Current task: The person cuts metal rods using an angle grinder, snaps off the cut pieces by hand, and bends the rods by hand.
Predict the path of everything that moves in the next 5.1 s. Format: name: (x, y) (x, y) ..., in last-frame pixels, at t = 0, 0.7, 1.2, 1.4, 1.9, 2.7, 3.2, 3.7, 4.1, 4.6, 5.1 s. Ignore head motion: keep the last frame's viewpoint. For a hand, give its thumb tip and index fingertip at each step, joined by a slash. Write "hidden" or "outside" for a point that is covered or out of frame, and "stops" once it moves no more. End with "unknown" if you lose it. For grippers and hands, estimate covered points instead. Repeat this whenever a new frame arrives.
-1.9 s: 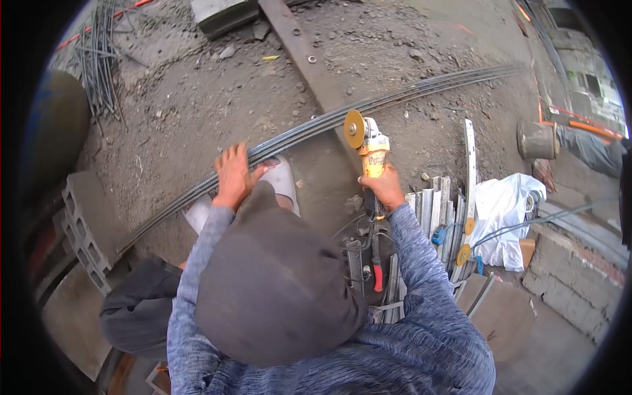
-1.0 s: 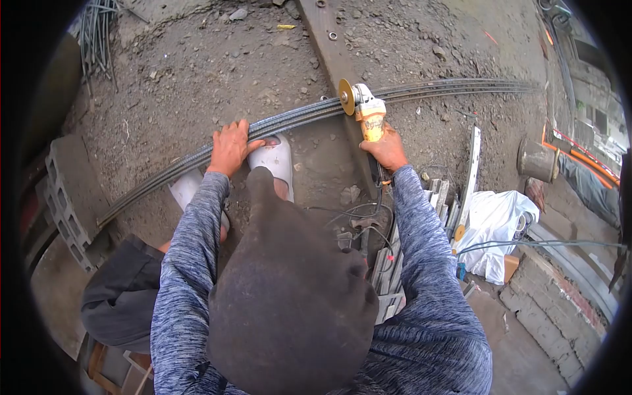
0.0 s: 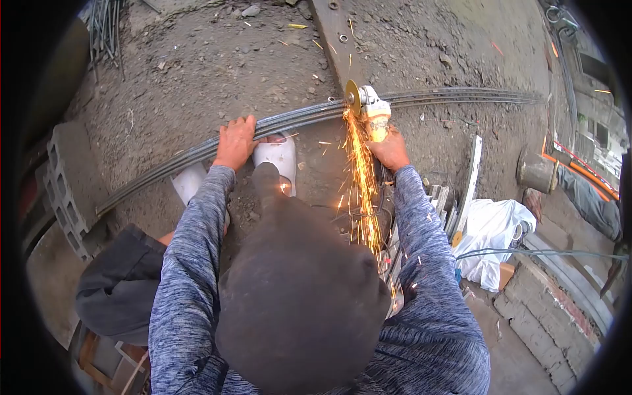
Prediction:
yellow angle grinder: (376, 118) (378, 122) (379, 129) (379, 132) (378, 139) (378, 127) (377, 119) (379, 124) (378, 133) (379, 127) (378, 121)
right hand: (366, 143)/(375, 131) (366, 148)/(370, 136) (369, 155)/(377, 141) (368, 157)/(377, 142) (369, 165)/(378, 149) (367, 151)/(370, 137) (366, 145)/(371, 133) (367, 150)/(372, 140) (369, 160)/(376, 147) (368, 153)/(373, 141) (367, 149)/(371, 137)

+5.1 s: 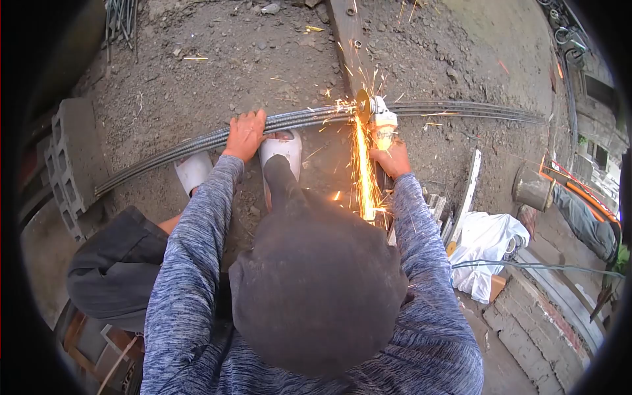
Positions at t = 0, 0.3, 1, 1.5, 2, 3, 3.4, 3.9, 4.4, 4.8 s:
yellow angle grinder: (384, 127) (385, 131) (384, 144) (383, 132) (384, 126) (384, 140) (383, 139) (384, 123) (383, 132) (383, 138)
right hand: (371, 153)/(376, 142) (373, 156)/(378, 144) (374, 168)/(382, 156) (372, 156)/(378, 149) (371, 151)/(379, 142) (375, 163)/(383, 153) (373, 163)/(380, 154) (370, 146)/(376, 138) (371, 158)/(380, 147) (371, 163)/(384, 151)

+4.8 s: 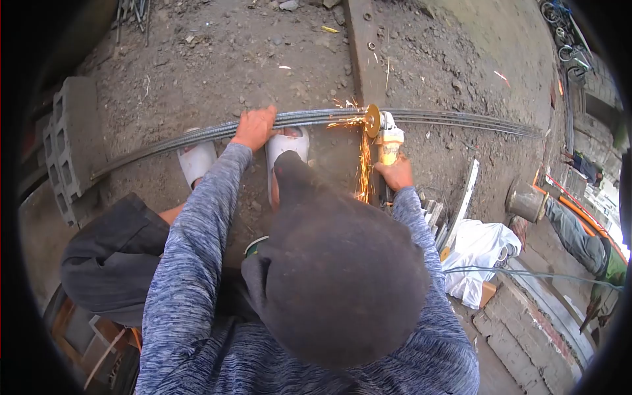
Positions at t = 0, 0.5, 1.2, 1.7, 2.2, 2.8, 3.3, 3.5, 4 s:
right hand: (377, 165)/(389, 155) (377, 163)/(387, 155) (376, 157)/(383, 148) (376, 153)/(380, 145) (377, 167)/(387, 159) (377, 164)/(388, 156) (375, 166)/(385, 160) (378, 164)/(386, 155) (375, 155)/(381, 147)

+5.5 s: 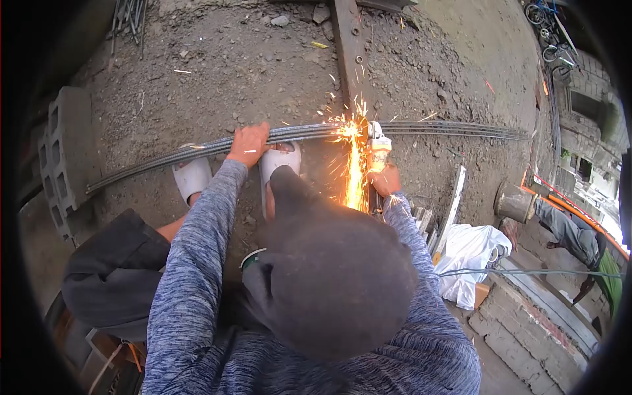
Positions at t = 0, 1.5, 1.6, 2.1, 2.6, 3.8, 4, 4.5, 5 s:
yellow angle grinder: (379, 151) (379, 153) (378, 157) (378, 153) (379, 145) (413, 180) (403, 178) (393, 176) (390, 175)
left hand: (271, 147)/(262, 133) (269, 145)/(262, 132) (269, 146)/(262, 133) (270, 145)/(262, 133) (272, 145)/(262, 132) (374, 204)/(366, 197) (374, 209)/(369, 201) (361, 202)/(358, 191) (349, 206)/(349, 194)
right hand: (367, 174)/(371, 167) (366, 173)/(371, 169) (366, 179)/(372, 174) (366, 175)/(373, 167) (367, 167)/(371, 162) (416, 179)/(404, 174) (409, 176)/(396, 170) (399, 172)/(386, 167) (394, 171)/(382, 168)

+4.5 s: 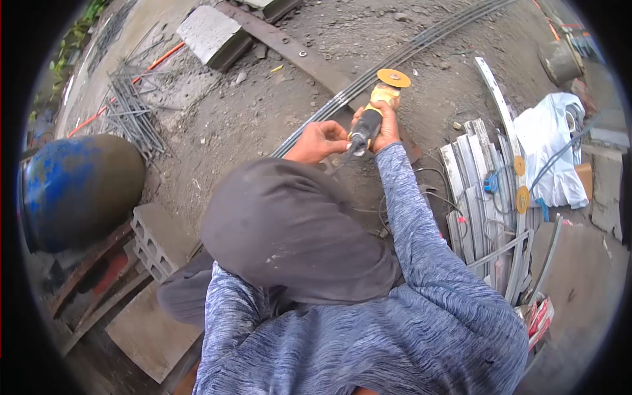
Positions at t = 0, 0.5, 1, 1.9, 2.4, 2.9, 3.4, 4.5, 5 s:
yellow angle grinder: (378, 108) (374, 109) (402, 115) (418, 117) (419, 117) (407, 126) stops
left hand: (351, 146)/(346, 140) (346, 156)/(341, 147) (270, 161)/(265, 158) (239, 231)/(235, 223) (246, 224)/(244, 215) (250, 213)/(250, 211) (243, 215)/(243, 213) (213, 261)/(206, 261) (221, 217)/(214, 213)
right hand: (374, 101)/(365, 106) (368, 103)/(360, 109) (396, 108)/(395, 111) (409, 111)/(412, 117) (408, 116)/(429, 122) (389, 235)/(302, 205) (321, 175)/(322, 137) (349, 124)/(354, 125) (343, 85)/(347, 82)

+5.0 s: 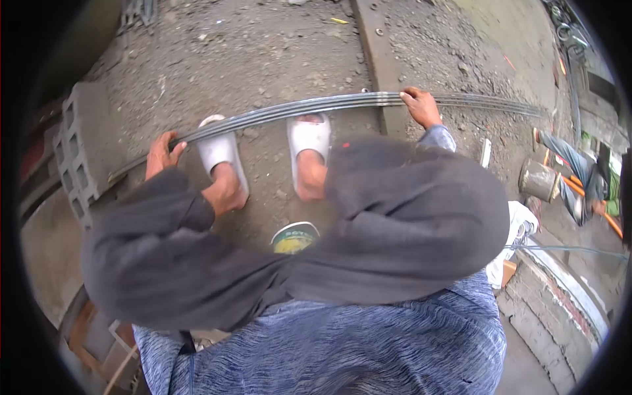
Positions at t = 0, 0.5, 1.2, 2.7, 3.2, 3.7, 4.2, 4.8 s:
ribbed steel rod: (257, 112) (278, 113) (285, 104) (289, 100) (233, 137) (198, 65) hidden hidden
left hand: (181, 145)/(173, 134) (189, 136)/(182, 138) (175, 131)/(165, 138) (160, 131)/(150, 144) (169, 163)/(158, 166) (164, 30)/(127, 30) (152, 163)/(154, 177) (202, 77)/(198, 75)
right hand: (402, 94)/(402, 90) (399, 94)/(406, 94) (408, 87)/(413, 87) (390, 88)/(402, 88) (392, 87)/(405, 87) stops

